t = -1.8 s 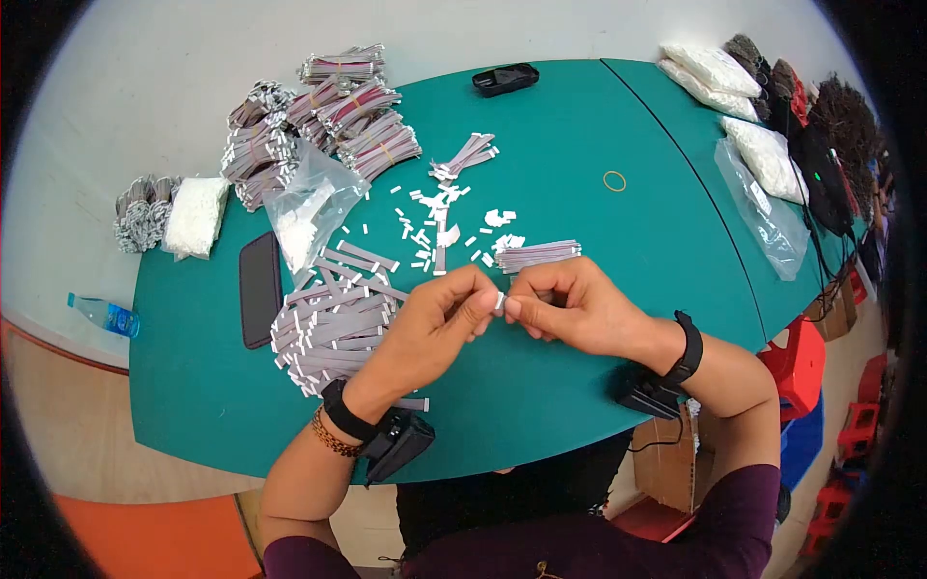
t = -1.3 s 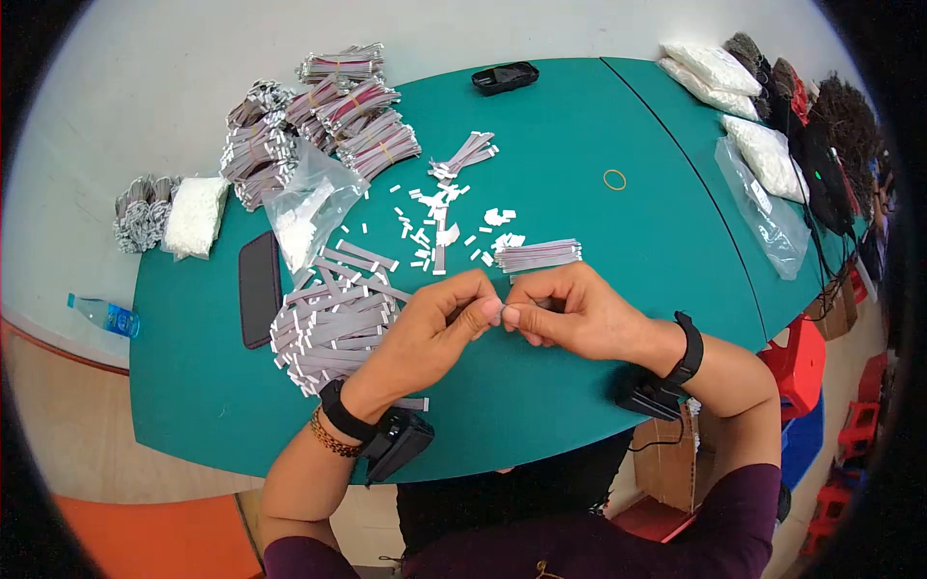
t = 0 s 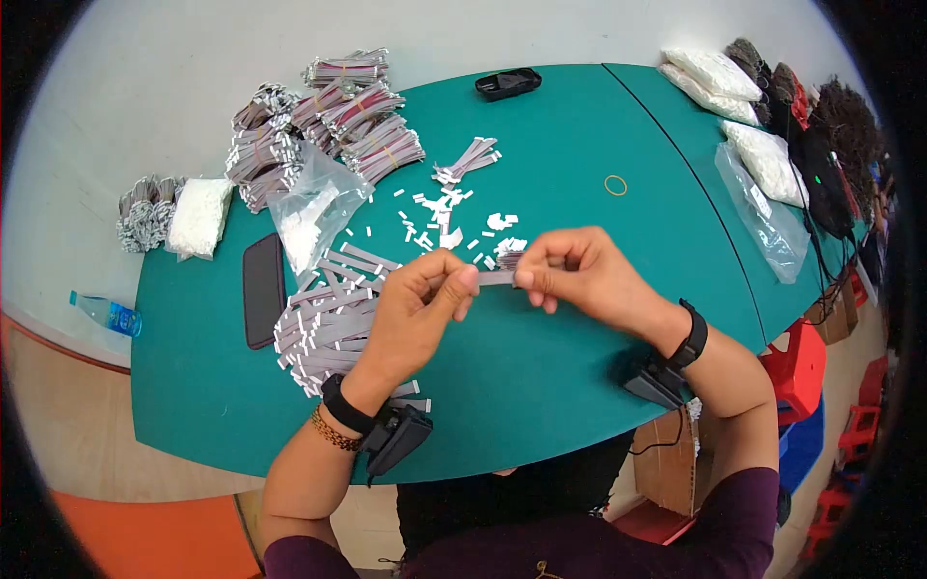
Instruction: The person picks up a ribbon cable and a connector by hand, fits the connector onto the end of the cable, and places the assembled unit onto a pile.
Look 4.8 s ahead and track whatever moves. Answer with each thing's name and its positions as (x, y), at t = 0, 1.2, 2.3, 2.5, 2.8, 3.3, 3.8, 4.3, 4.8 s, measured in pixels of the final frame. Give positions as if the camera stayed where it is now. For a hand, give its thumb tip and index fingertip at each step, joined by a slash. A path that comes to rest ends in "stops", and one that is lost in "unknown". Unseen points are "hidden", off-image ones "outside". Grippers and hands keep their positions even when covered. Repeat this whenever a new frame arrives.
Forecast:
grey ribbon cable: (497, 278) (523, 316) (525, 259) (523, 266) (522, 265) (513, 284) (513, 286) (509, 293) (507, 300)
small white connector: hidden hidden hidden (481, 260) (485, 267) (486, 287) (494, 296) (484, 285) (490, 293)
left hand: (475, 274)/(473, 297) (498, 292)/(498, 284) (460, 264)/(468, 246) (472, 268)/(476, 253) (479, 272)/(475, 264) (480, 293)/(488, 276) (494, 305)/(496, 283) (484, 289)/(485, 280) (486, 297)/(497, 282)
right hand: (522, 272)/(522, 284) (509, 301)/(505, 315) (528, 258)/(525, 278) (524, 267)/(521, 287) (525, 270)/(521, 289) (517, 289)/(516, 309) (517, 292)/(515, 311) (514, 298)/(513, 318) (514, 306)/(511, 322)

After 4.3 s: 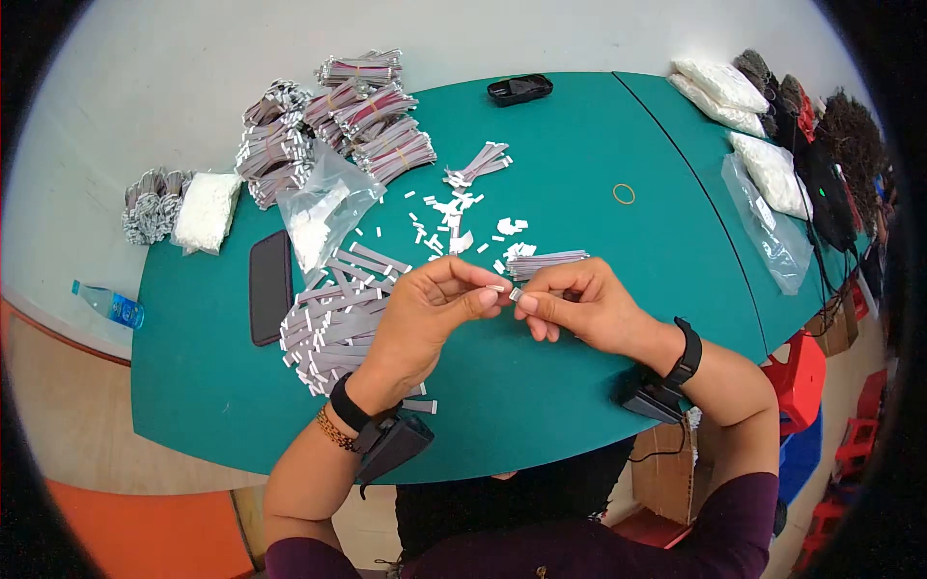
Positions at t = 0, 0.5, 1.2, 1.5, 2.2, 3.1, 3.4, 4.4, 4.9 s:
small white connector: (495, 288) (502, 296) hidden hidden (512, 304) stops
right hand: (525, 302)/(523, 322) (525, 310)/(521, 325) (523, 314)/(519, 329) (523, 312)/(519, 327) (526, 311)/(524, 331) (526, 306)/(532, 333) (529, 307)/(535, 333) stops

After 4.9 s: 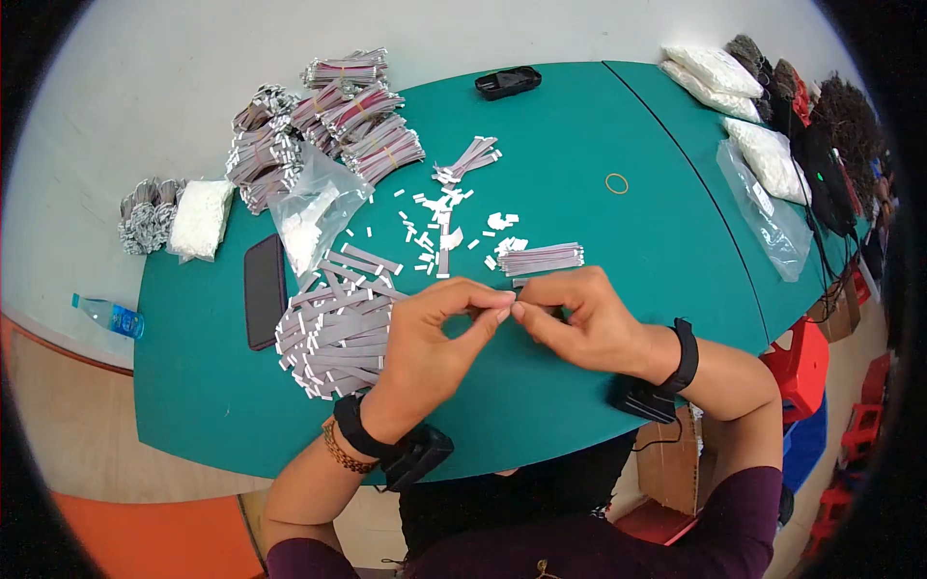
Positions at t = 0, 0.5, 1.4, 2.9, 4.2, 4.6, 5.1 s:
grey ribbon cable: hidden (510, 300) hidden (531, 285) hidden hidden hidden
small white connector: (504, 299) (501, 297) hidden (517, 285) hidden hidden hidden
left hand: (501, 313)/(503, 295) (491, 292)/(501, 286) (505, 304)/(495, 325) (295, 312)/(279, 322) (497, 290)/(500, 278) stops
right hand: (520, 310)/(531, 329) (516, 306)/(518, 327) (509, 319)/(520, 342) (554, 280)/(553, 274) (513, 290)/(507, 308) stops

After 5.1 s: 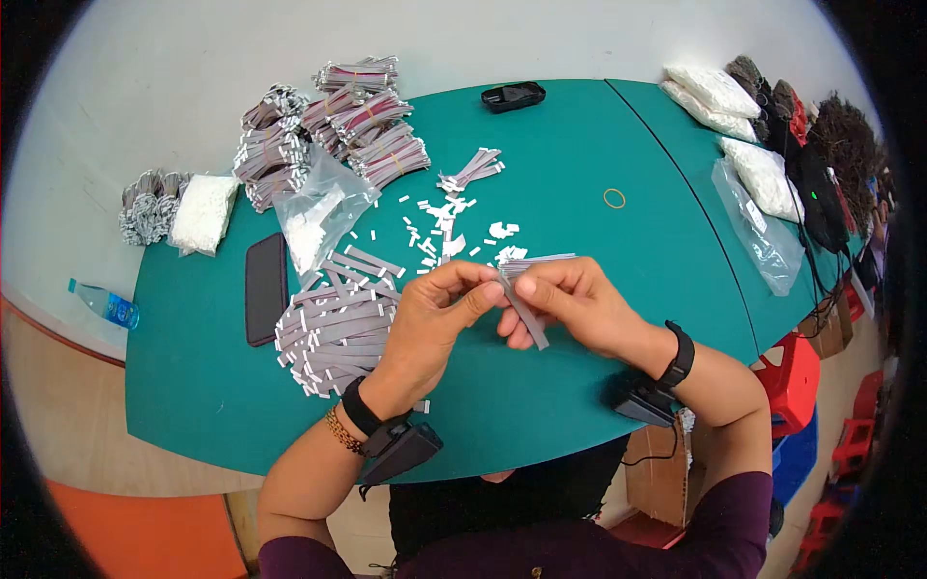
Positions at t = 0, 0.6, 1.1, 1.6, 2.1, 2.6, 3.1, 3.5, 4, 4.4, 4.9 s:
grey ribbon cable: (524, 310) (532, 315) (533, 314) (528, 317) (528, 312) (511, 297) (513, 287) stops

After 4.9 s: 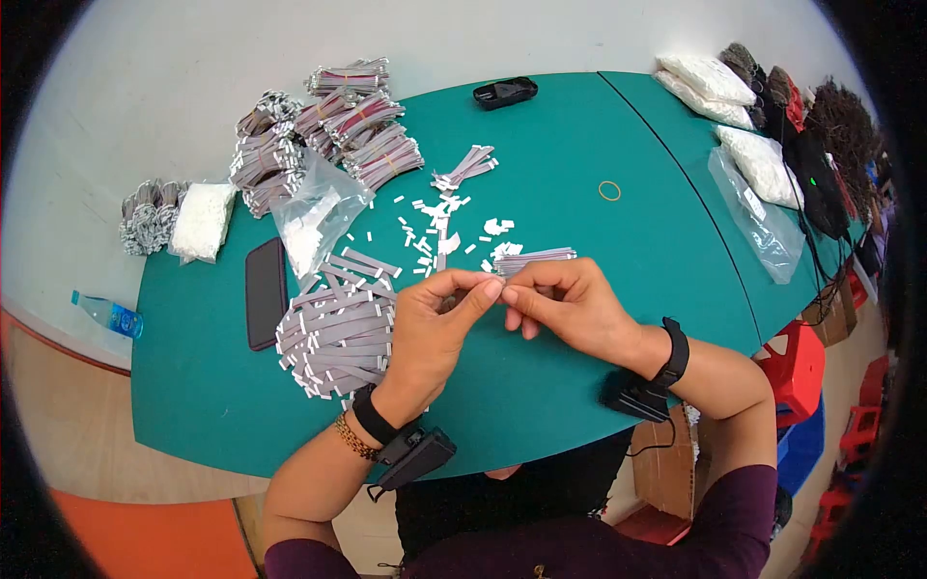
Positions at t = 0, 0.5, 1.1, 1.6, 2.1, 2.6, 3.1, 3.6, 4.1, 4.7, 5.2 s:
grey ribbon cable: (503, 285) (537, 234) (536, 241) (510, 281) (502, 301) (500, 307) stops
small white connector: hidden hidden (513, 276) (487, 284) (482, 298) (489, 302) (492, 305) stops
left hand: (496, 287)/(499, 282) (524, 307)/(527, 285) (509, 280)/(513, 275) (475, 286)/(488, 276) (479, 296)/(491, 284) (484, 299)/(494, 292) stops
right hand: (510, 293)/(505, 308) (545, 234)/(537, 251) (544, 242)/(534, 260) (516, 283)/(511, 297) (509, 303)/(507, 317) (506, 309)/(505, 326) stops

